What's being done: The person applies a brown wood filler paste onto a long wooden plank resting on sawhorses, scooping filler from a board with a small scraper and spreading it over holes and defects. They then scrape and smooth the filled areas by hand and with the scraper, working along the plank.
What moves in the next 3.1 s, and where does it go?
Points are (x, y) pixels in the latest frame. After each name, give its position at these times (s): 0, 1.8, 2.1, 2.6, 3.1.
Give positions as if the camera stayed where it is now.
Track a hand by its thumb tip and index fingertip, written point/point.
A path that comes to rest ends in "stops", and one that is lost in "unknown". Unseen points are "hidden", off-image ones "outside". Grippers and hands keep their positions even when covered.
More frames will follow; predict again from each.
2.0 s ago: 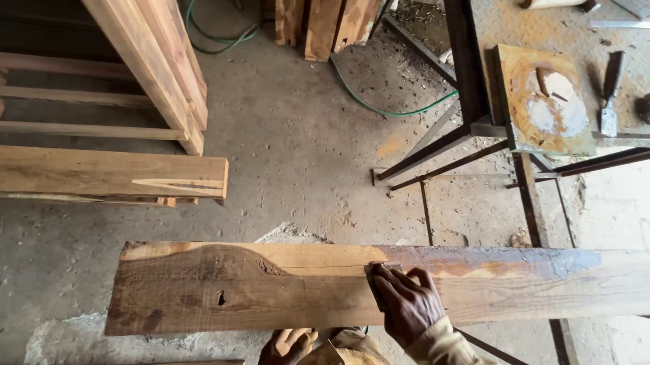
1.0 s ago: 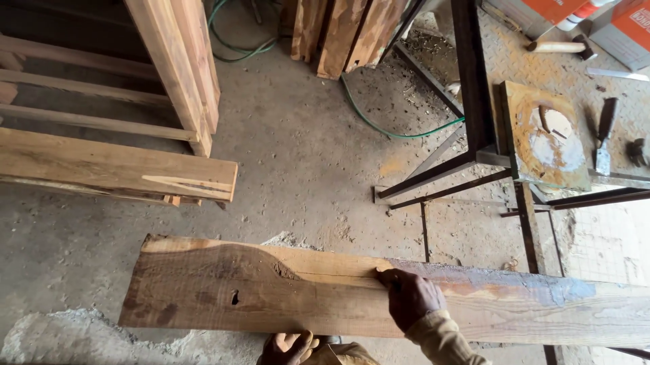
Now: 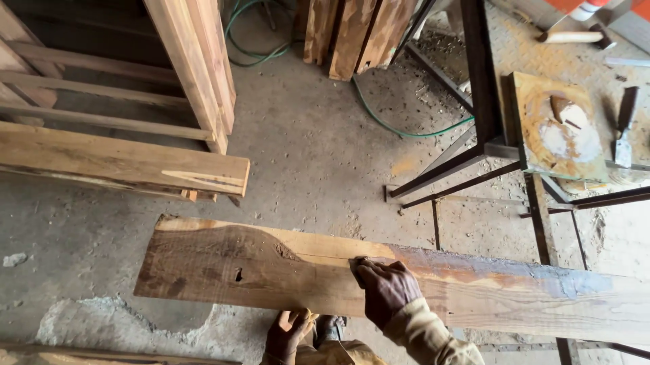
small flat dark scraper: (359, 271) (370, 250) (349, 245) (330, 252) (349, 248)
left hand: (305, 315)/(304, 305) (274, 315)/(270, 305) (264, 294)/(262, 288) (266, 301)/(261, 288) (270, 287)/(267, 280)
right hand: (374, 279)/(356, 264) (376, 266)/(365, 245) (359, 260)/(351, 237) (339, 257)/(331, 240) (353, 247)/(343, 245)

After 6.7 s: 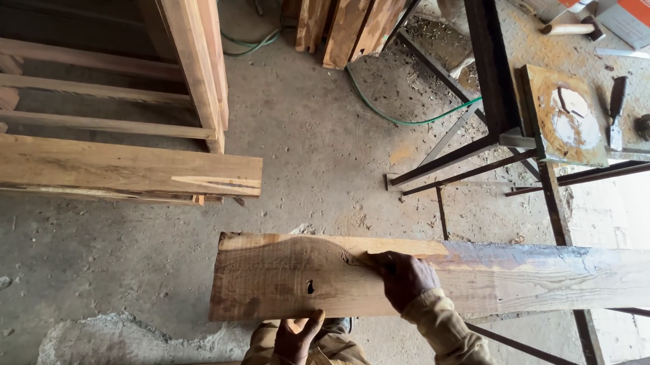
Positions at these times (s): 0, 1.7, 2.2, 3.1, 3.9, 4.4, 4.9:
small flat dark scraper: (367, 261) (396, 255) (376, 267) (319, 295) (285, 293) (303, 284) (298, 298)
left hand: (318, 334)/(307, 320) (307, 313)/(301, 306) unknown
right hand: (383, 259)/(375, 261) (409, 255)/(390, 251) (387, 267)/(378, 257) (333, 299)/(304, 291) (303, 287)/(273, 294) (312, 282)/(285, 295) (321, 293)/(287, 299)

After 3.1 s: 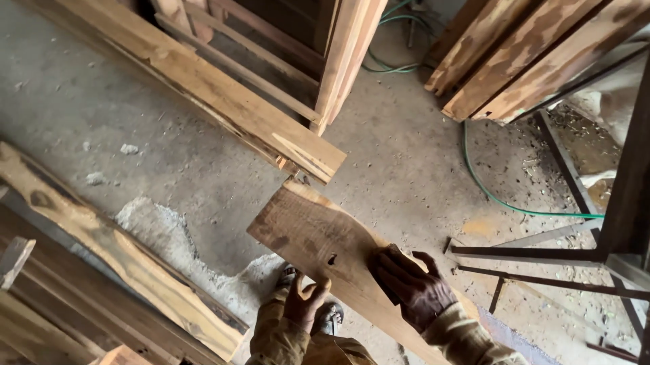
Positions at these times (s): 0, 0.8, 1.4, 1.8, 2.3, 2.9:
small flat dark scraper: (385, 276) (358, 260) (375, 260) (364, 271) (343, 261) (369, 279)
left hand: (326, 285)/(314, 266) (314, 272)/(292, 264) (315, 271)/(294, 264) (310, 272)/(290, 265) stops
right hand: (394, 287)/(375, 265) (375, 262)/(348, 255) (383, 263)/(356, 261) (384, 277)/(356, 266) (360, 264)/(333, 260) (383, 282)/(358, 282)

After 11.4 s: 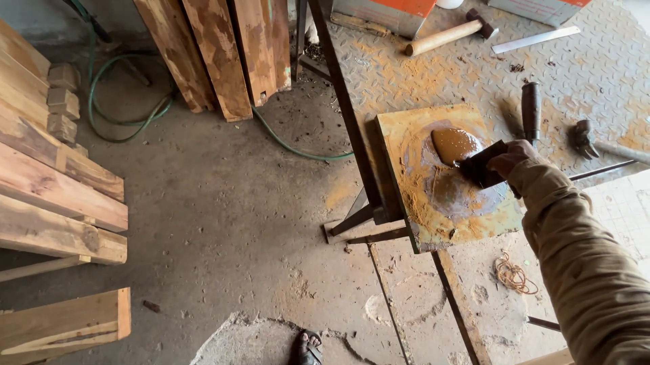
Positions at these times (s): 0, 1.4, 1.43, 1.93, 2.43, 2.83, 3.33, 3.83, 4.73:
small flat dark scraper: (483, 165) outside outside outside outside outside outside outside outside
right hand: (502, 168)/(493, 165) outside outside outside outside outside outside outside outside

